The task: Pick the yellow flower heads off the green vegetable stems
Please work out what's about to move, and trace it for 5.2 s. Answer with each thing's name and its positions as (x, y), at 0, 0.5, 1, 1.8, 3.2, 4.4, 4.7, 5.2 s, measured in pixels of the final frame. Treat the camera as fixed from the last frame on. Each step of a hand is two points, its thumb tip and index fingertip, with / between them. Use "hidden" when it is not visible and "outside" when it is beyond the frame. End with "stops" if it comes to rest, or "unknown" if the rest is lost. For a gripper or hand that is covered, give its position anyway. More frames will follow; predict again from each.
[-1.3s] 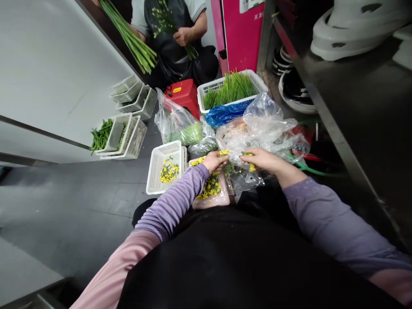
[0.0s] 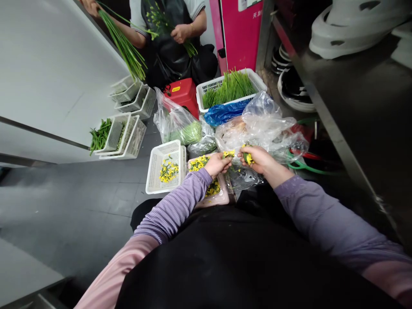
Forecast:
bunch of yellow flower sprigs: (247, 155) (246, 152) (246, 153) (245, 152) (244, 155) (232, 169) (236, 165) (241, 161)
left hand: (235, 158)/(230, 162) (236, 158)/(233, 159) (234, 159)/(234, 161) (233, 163)/(237, 162) (234, 156)/(231, 156) (213, 176)/(215, 177) (231, 168)/(228, 166) (218, 179)/(215, 183)
right hand: (239, 150)/(241, 151) (235, 148)/(241, 149) (237, 148)/(241, 149) (235, 152)/(240, 151) (236, 152)/(236, 152) (223, 173)/(225, 170) (226, 167)/(228, 164) (233, 154)/(235, 154)

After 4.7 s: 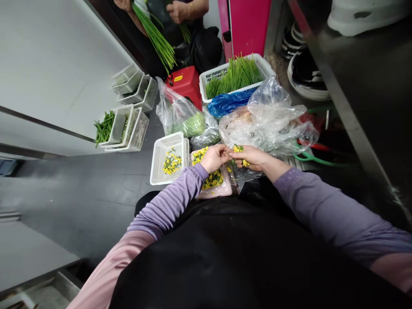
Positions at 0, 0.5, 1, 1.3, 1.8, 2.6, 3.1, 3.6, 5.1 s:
bunch of yellow flower sprigs: (240, 154) (246, 151) (238, 156) (244, 149) (250, 145) (247, 148) (231, 159) (233, 156) (245, 148)
left hand: (234, 158)/(231, 156) (221, 170)/(217, 174) (227, 162)/(227, 168) (234, 153)/(236, 159) (218, 163)/(222, 164) (208, 165)/(212, 163) (207, 159)/(209, 155) (225, 149)/(225, 147) (236, 150)/(236, 148)
right hand: (229, 157)/(232, 154) (237, 144)/(239, 144) (227, 156)/(231, 155) (233, 145)/(238, 146) (243, 139)/(241, 138) (239, 145)/(236, 143) (223, 163)/(222, 156) (225, 158)/(226, 158) (237, 143)/(240, 144)

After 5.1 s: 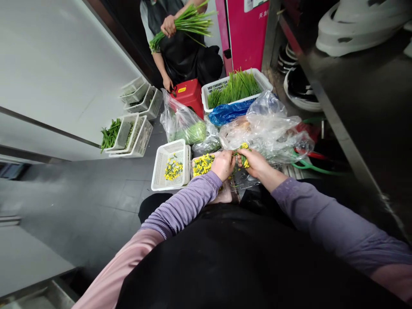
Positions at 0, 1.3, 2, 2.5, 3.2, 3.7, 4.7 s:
bunch of yellow flower sprigs: (243, 155) (245, 153) (246, 154) (246, 156) (242, 159) (242, 160) (233, 170)
left hand: (235, 157)/(235, 155) (239, 153)/(237, 157) (233, 150)/(234, 150) (226, 148)/(230, 148) (216, 155)/(218, 155) (217, 191)/(221, 190) (223, 164)/(221, 164)
right hand: (235, 151)/(238, 152) (237, 147)/(239, 150) (237, 153)/(241, 153) (237, 152)/(237, 154) (233, 158)/(235, 156) (234, 157)/(234, 156) (226, 172)/(225, 169)

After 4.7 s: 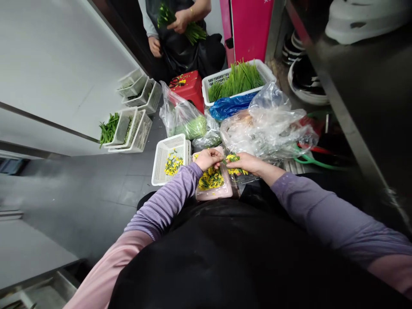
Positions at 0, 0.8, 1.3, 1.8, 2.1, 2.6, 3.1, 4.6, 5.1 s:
bunch of yellow flower sprigs: (234, 165) (255, 145) (246, 153) (238, 160) (240, 156) (242, 155) (253, 146) (237, 160) (243, 155)
left hand: (225, 158)/(222, 159) (231, 166)/(227, 168) (216, 175)/(215, 174) (237, 152)/(231, 159) (232, 149)/(229, 154) (235, 160)/(233, 163) (222, 171)/(224, 171) (230, 155)/(229, 151) (235, 160)/(237, 163)
right hand: (227, 166)/(227, 164) (243, 146)/(247, 142) (237, 155)/(238, 151) (229, 161)/(229, 156) (231, 156)/(232, 153) (234, 152)/(237, 150) (246, 141)/(248, 140) (230, 164)/(229, 160) (233, 154)/(234, 153)

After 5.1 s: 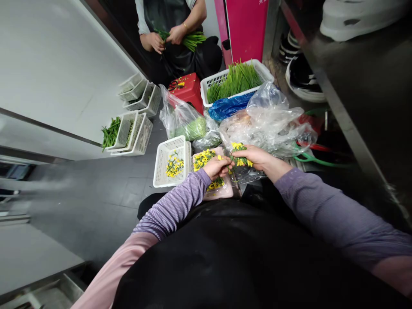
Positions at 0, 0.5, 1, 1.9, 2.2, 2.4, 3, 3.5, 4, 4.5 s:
bunch of yellow flower sprigs: (240, 155) (243, 153) (238, 158) (249, 148) (245, 150) (244, 151) (244, 152) (243, 152) (237, 160) (237, 157)
left hand: (233, 160)/(235, 163) (238, 163)/(235, 166) (238, 163)/(235, 163) (231, 164)/(229, 165) (218, 181)/(224, 178) (218, 181)/(224, 180) (216, 186)/(224, 181) (217, 180)/(221, 177) (216, 168)/(213, 167) (227, 155)/(223, 156)
right hand: (230, 155)/(231, 154) (235, 149)/(236, 148) (231, 161)/(230, 158) (241, 143)/(240, 142) (238, 147)/(235, 145) (237, 149)/(234, 147) (236, 150)/(234, 148) (235, 151)/(234, 149) (229, 161)/(228, 158) (229, 157)/(228, 154)

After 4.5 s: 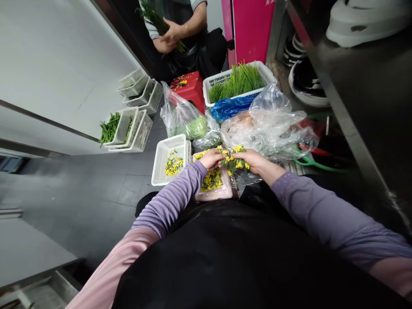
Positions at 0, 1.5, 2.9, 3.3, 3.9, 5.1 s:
bunch of yellow flower sprigs: (239, 158) (238, 156) (248, 150) (242, 158) (246, 152) (243, 156)
right hand: (232, 157)/(230, 154) (233, 158)/(233, 155) (239, 147)/(237, 149) (232, 159)/(232, 154) (238, 150)/(239, 150) (235, 158)/(235, 155)

